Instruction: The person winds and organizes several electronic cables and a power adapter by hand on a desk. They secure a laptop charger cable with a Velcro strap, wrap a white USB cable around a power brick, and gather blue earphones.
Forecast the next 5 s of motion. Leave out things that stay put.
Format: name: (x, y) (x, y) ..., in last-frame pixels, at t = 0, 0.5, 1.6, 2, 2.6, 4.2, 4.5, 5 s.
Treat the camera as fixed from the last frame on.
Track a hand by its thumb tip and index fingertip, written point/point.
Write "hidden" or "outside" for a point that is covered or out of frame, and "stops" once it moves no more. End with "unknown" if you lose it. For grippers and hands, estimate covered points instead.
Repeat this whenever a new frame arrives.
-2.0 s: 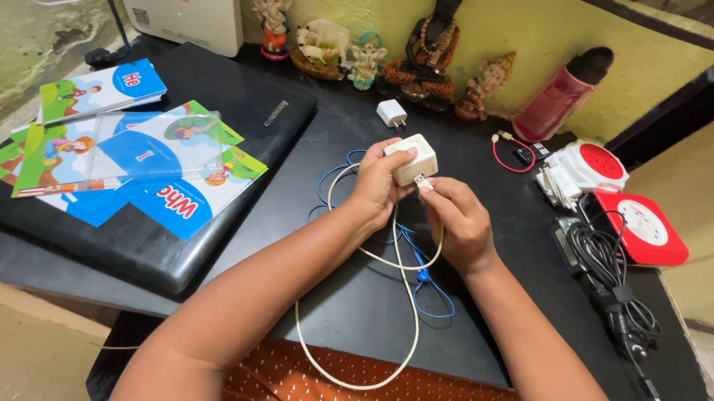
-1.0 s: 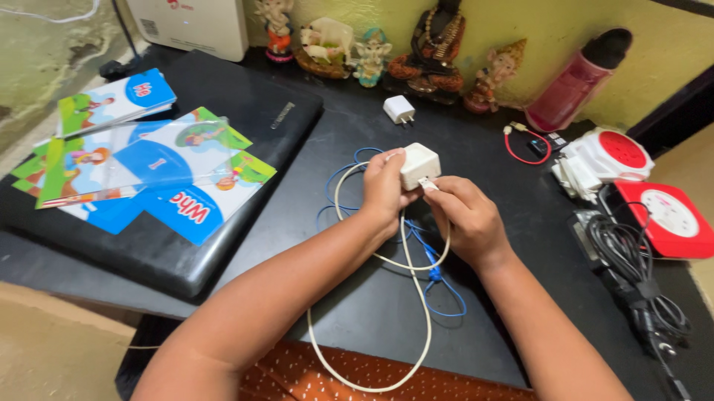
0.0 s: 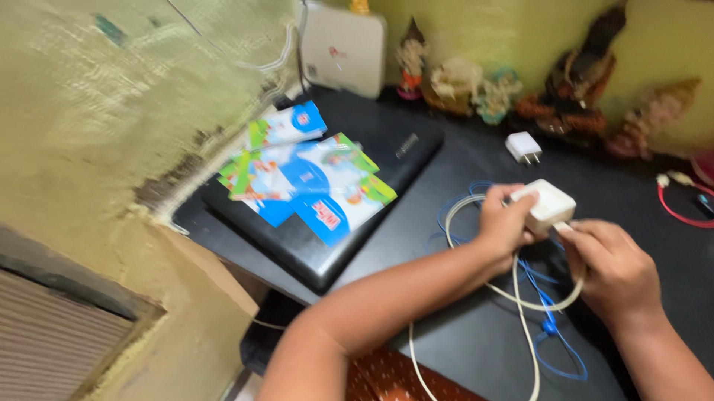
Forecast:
large white power adapter: (543, 205) (546, 198) (581, 193) (591, 196) (579, 194) (599, 190) hidden hidden
white USB cable: (520, 303) (523, 293) (522, 276) (524, 275) (521, 274) (528, 283) (589, 295) (576, 324)
left hand: (534, 194)/(522, 188) (542, 189)/(525, 183) (575, 197)/(555, 155) (585, 203)/(582, 172) (571, 191)/(573, 169) (587, 196)/(584, 173) (561, 192)/(565, 177) unknown
right hand: (563, 239)/(564, 229) (580, 230)/(576, 222) (606, 221)/(598, 210) (597, 221)/(581, 223) (588, 232)/(568, 231) (602, 238)/(586, 239) unknown

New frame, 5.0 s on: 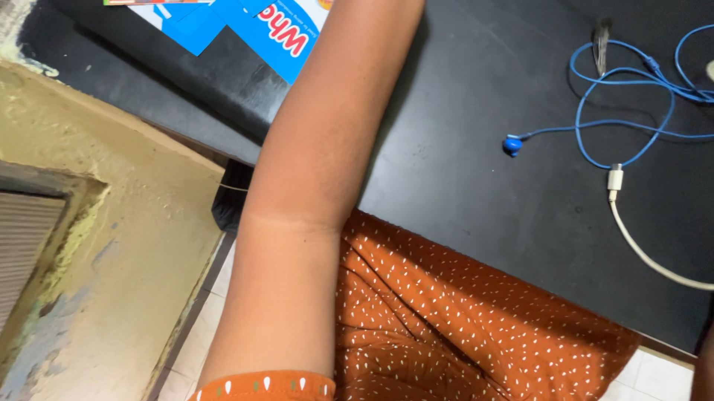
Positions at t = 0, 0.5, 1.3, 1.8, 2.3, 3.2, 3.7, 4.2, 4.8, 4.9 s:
large white power adapter: hidden hidden (711, 11) outside (698, 227) hidden hidden hidden outside outside
white USB cable: (603, 171) (572, 196) (628, 186) (565, 224) (525, 259) hidden hidden (612, 149) (676, 156) (693, 144)

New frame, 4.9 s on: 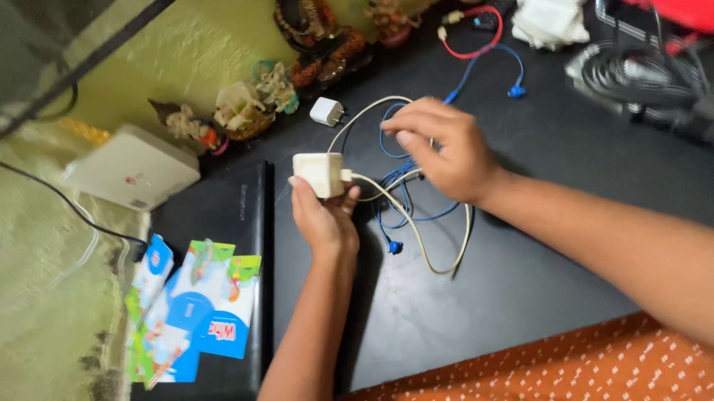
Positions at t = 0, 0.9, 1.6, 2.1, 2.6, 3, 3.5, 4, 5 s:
large white power adapter: (318, 174) (355, 146) (409, 174) (409, 169) (286, 143) (292, 145) (340, 146) (367, 159) (292, 152)
white USB cable: (424, 251) (386, 84) (410, 172) (416, 166) (346, 163) (340, 181) (366, 165) (381, 152) (320, 137)
left hand: (291, 179)/(315, 168) (371, 161)/(337, 134) (414, 195)/(369, 133) (411, 189)/(373, 127) (293, 156)/(248, 140) (308, 157)/(258, 146) (352, 159)/(311, 130) (375, 181)/(341, 134) (307, 168)/(247, 139)
right hand: (404, 140)/(391, 129) (392, 154)/(372, 141) (408, 144)/(404, 143) (411, 121)/(405, 139) (376, 184)/(360, 172) (367, 206)/(359, 195) (367, 167)/(381, 153) (385, 134)/(401, 122) (377, 187)/(369, 180)

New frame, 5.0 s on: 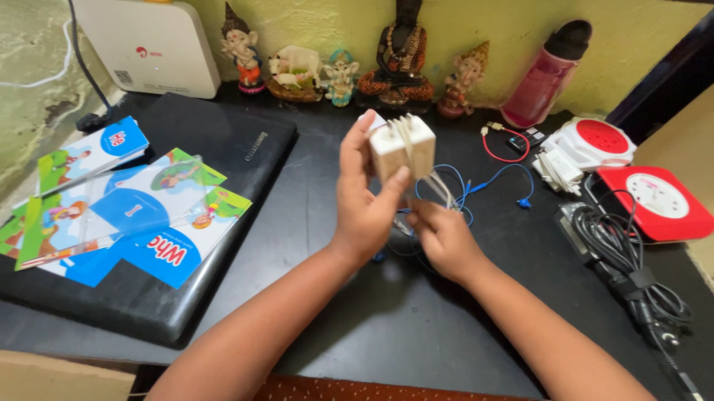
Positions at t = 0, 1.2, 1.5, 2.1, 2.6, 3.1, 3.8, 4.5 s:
large white power adapter: (402, 150) (453, 197) (469, 217) (455, 193) (416, 147) (398, 140) (362, 112) (361, 139)
white USB cable: (411, 153) (466, 196) (483, 213) (462, 191) (424, 161) (415, 174) (405, 161) (383, 196)
left hand: (403, 170)/(370, 116) (445, 218)/(450, 169) (452, 237)/(467, 185) (439, 217)/(438, 165) (418, 165)/(399, 124) (394, 157)/(393, 121) (353, 133)/(357, 92) (359, 143)/(344, 113)
right hand: (414, 219)/(409, 210) (479, 182)/(494, 173) (487, 173)/(484, 166) (429, 218)/(423, 202) (440, 218)/(439, 209) (468, 202)/(473, 197) (490, 183)/(477, 177) (489, 222)/(479, 248)

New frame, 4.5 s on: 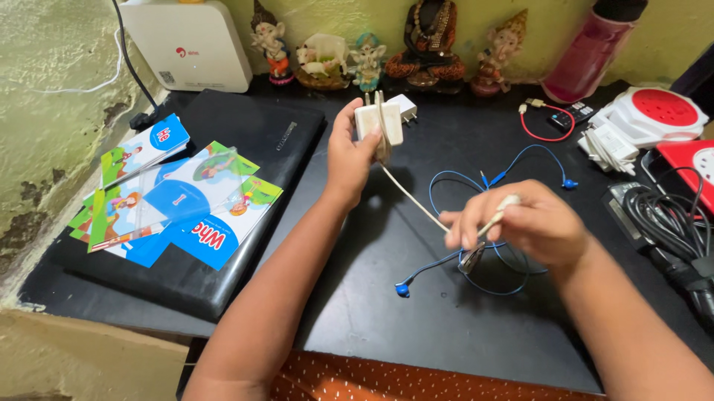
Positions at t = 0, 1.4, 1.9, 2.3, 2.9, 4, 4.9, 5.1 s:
large white power adapter: (378, 125) (430, 147) (521, 235) (515, 221) (419, 138) (437, 157) (434, 166) (438, 168)
white USB cable: (397, 184) (450, 173) (535, 238) (506, 216) (421, 153) (437, 164) (437, 166) (442, 168)
left hand: (376, 129)/(360, 99) (419, 167)/(425, 120) (500, 249)/(532, 206) (498, 230)/(514, 178) (409, 138)/(417, 124) (426, 156)/(432, 144) (437, 173)/(409, 143) (443, 178)/(422, 147)
right hand: (504, 210)/(495, 238) (674, 115)/(630, 168) outside/(662, 132) (571, 125)/(551, 142) (445, 210)/(448, 192) (455, 194)/(461, 183) (450, 200)/(458, 177) (450, 201)/(459, 177)

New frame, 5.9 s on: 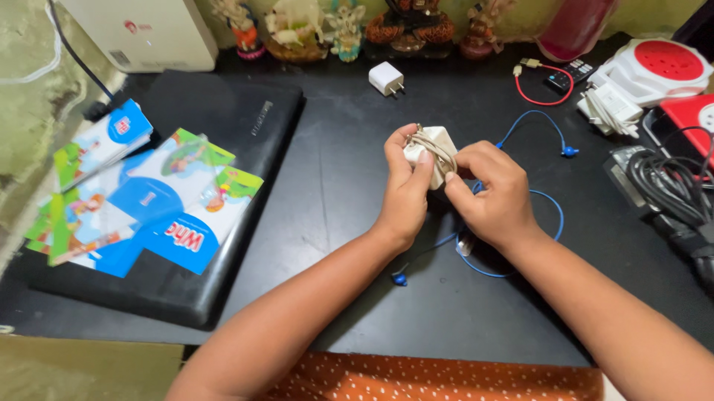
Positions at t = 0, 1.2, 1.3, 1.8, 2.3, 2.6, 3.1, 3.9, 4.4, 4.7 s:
large white power adapter: (431, 155) (401, 145) (402, 144) (411, 146) (418, 140) (440, 129) (677, 63) (671, 98) (654, 109) (654, 109)
white USB cable: (435, 151) (406, 144) (409, 143) (416, 142) (424, 140) (451, 128) (681, 66) (659, 97) (642, 120) (642, 120)
blue wired earphones: (513, 200) (513, 200) (513, 200) (513, 200) (513, 200) (513, 200) (513, 200) (483, 188) (396, 162) (389, 158)
left hand: (427, 153)/(416, 127) (414, 146)/(398, 113) (416, 146)/(397, 112) (429, 160)/(399, 107) (417, 147)/(386, 105) (434, 157)/(399, 103) (484, 281)/(505, 192) (466, 237)/(476, 202) (362, 187)/(363, 187) (351, 184)/(351, 184)
right hand: (450, 176)/(453, 166) (428, 168)/(442, 128) (431, 169)/(448, 126) (437, 159)/(455, 116) (415, 182)/(434, 112) (443, 156)/(456, 98) (641, 83)/(708, 30) (627, 111)/(666, 71) (502, 131)/(513, 101) (514, 122)/(524, 97)

